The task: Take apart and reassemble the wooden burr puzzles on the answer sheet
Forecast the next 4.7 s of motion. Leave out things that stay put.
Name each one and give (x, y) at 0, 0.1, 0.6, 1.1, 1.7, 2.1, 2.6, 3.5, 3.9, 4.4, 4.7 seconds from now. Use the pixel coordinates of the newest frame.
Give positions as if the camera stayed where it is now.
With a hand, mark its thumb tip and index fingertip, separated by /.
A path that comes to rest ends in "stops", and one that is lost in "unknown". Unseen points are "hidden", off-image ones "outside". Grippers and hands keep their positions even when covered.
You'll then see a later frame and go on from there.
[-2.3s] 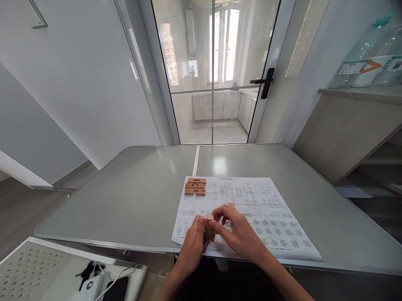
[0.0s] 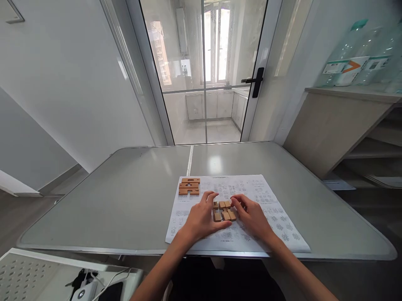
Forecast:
light notched wooden block: (224, 211) (224, 210) (218, 211) (182, 208) (183, 200) stops
light notched wooden block: (231, 210) (230, 210) (223, 209) (187, 205) stops
light notched wooden block: (217, 212) (217, 212) (214, 211) (179, 207) (179, 196) stops
left hand: (231, 225)/(221, 196) (234, 226)/(224, 197) (227, 220)/(219, 204) (192, 209)/(183, 201) (192, 202)/(177, 193) (181, 217)/(172, 206) (172, 219)/(158, 231) stops
right hand: (233, 198)/(230, 203) (233, 199)/(231, 203) (233, 201)/(229, 203) (231, 203)/(229, 205) (230, 205)/(228, 208) (230, 210)/(228, 211) (257, 216)/(254, 215) stops

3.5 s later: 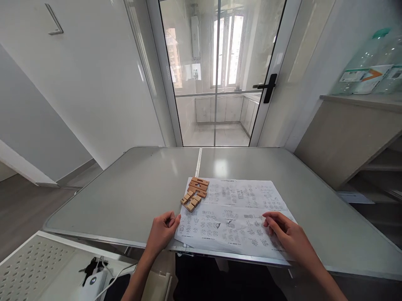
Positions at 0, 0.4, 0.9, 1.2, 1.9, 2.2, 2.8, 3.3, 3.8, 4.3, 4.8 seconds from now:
brown slotted wooden slat: (200, 181) (200, 181) (200, 181) (200, 181) (200, 181) (200, 181) (204, 181) (222, 187) (244, 205) (252, 217) (250, 216)
brown notched wooden slat: (199, 186) (199, 186) (199, 186) (199, 186) (199, 186) (199, 186) (204, 186) (219, 190) (240, 208) (246, 218) (245, 219)
brown notched wooden slat: (198, 192) (198, 192) (198, 192) (198, 192) (198, 192) (198, 192) hidden hidden hidden (236, 221) (229, 219)
left hand: (181, 216)/(168, 227) (181, 215)/(169, 226) (181, 215)/(169, 226) (180, 215)/(169, 226) (191, 207)/(186, 204) (208, 193)/(197, 179) (218, 191)/(201, 179) (238, 203)/(220, 184) (257, 234)/(246, 202) (250, 239)/(243, 204) (230, 236)/(234, 204)
right hand: (268, 218)/(263, 219) (268, 218)/(264, 220) (267, 218)/(263, 219) (267, 218)/(263, 219) (268, 217)/(264, 219) (268, 217)/(264, 218) (269, 218)/(264, 218) (269, 218)/(264, 218) (269, 217)/(265, 218) (267, 217)/(263, 218) (252, 219)/(255, 219)

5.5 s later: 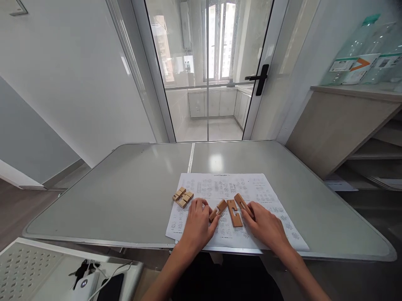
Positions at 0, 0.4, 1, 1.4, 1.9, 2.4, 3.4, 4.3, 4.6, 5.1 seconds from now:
brown slotted wooden slat: (243, 206) (238, 204) (232, 206) (229, 206) (225, 207) (223, 208) (221, 209) (221, 208) (221, 208) (215, 212)
brown notched wooden slat: (217, 211) (221, 210) (221, 214) (218, 213) (215, 214) (214, 215) (214, 215) (213, 216) stops
right hand: (245, 210)/(250, 217) (237, 210)/(236, 214) (233, 215)/(228, 208) (233, 219)/(230, 199) (230, 222)/(227, 201) (230, 224)/(223, 204) (229, 224)/(223, 204) (231, 224)/(221, 203) (229, 223)/(222, 202) (227, 225)/(219, 204)

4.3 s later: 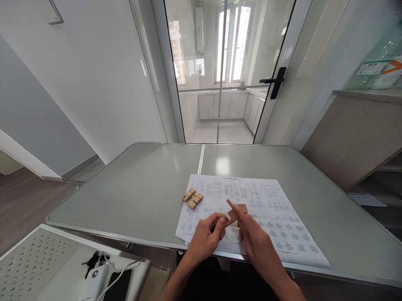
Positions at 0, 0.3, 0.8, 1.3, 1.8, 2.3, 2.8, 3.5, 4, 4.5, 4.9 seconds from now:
brown slotted wooden slat: (234, 211) (234, 211) (228, 214) (230, 212) (230, 211) (229, 212) (229, 213) (223, 212) (228, 218) (235, 225) (235, 231)
brown notched wooden slat: (243, 210) (243, 210) (243, 210) (243, 210) (243, 210) (243, 210) (243, 210) (243, 210) (243, 221) (236, 216) (235, 223)
brown notched wooden slat: (229, 217) (229, 217) (227, 219) (227, 219) (227, 218) (227, 219) (227, 220) (221, 211) (228, 216) (234, 223) (233, 226)
left hand: (226, 217)/(229, 227) (226, 216)/(229, 225) (227, 216)/(231, 225) (228, 217)/(233, 222) (227, 217)/(233, 223) (227, 218)/(232, 225) (226, 218)/(232, 227) (217, 212)/(222, 219) (222, 217)/(227, 224) (230, 226)/(234, 231) (232, 229)/(237, 229)
right hand: (243, 228)/(234, 205) (242, 226)/(235, 204) (238, 229)/(231, 206) (236, 226)/(232, 204) (238, 227)/(233, 204) (238, 227)/(228, 206) (239, 228)/(228, 208) (249, 224)/(245, 207) (246, 233)/(236, 208) (241, 227)/(236, 199) (242, 240)/(232, 205)

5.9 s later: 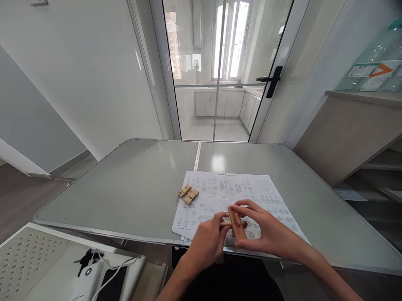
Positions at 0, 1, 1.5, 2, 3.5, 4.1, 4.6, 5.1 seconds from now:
brown slotted wooden slat: (234, 225) (221, 219) (219, 218) (219, 217) (220, 216) (219, 216) (219, 217) (217, 213)
brown notched wooden slat: (237, 225) (229, 218) (225, 220) (225, 219) stops
brown notched wooden slat: (231, 229) (224, 227) (223, 227) (223, 226) (223, 226) (223, 226) (223, 226) (223, 223)
left hand: (229, 229)/(233, 219) (232, 234)/(220, 202) (224, 239)/(220, 204) (228, 236)/(220, 205) (225, 237)/(220, 206) (227, 236)/(222, 205) (227, 236)/(221, 203) (234, 234)/(216, 200)
right hand: (239, 243)/(229, 209) (231, 222)/(224, 208) (227, 224)/(220, 211) (226, 225)/(220, 213) (227, 223)/(220, 213) (227, 221)/(220, 215) (227, 221)/(220, 218) (225, 219)/(222, 206)

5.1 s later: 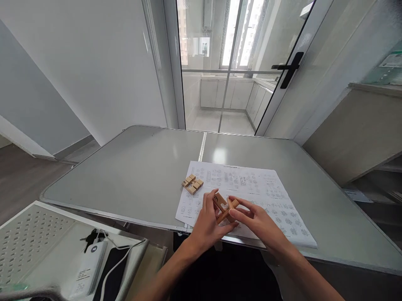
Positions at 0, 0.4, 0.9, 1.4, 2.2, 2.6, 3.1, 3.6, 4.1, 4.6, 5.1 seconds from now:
left hand: (237, 224)/(220, 190) (232, 225)/(223, 197) (234, 225)/(224, 207) (231, 225)/(227, 198) (232, 216)/(223, 199) (228, 218)/(224, 198) (227, 205)/(228, 210) (225, 201)/(223, 208) stops

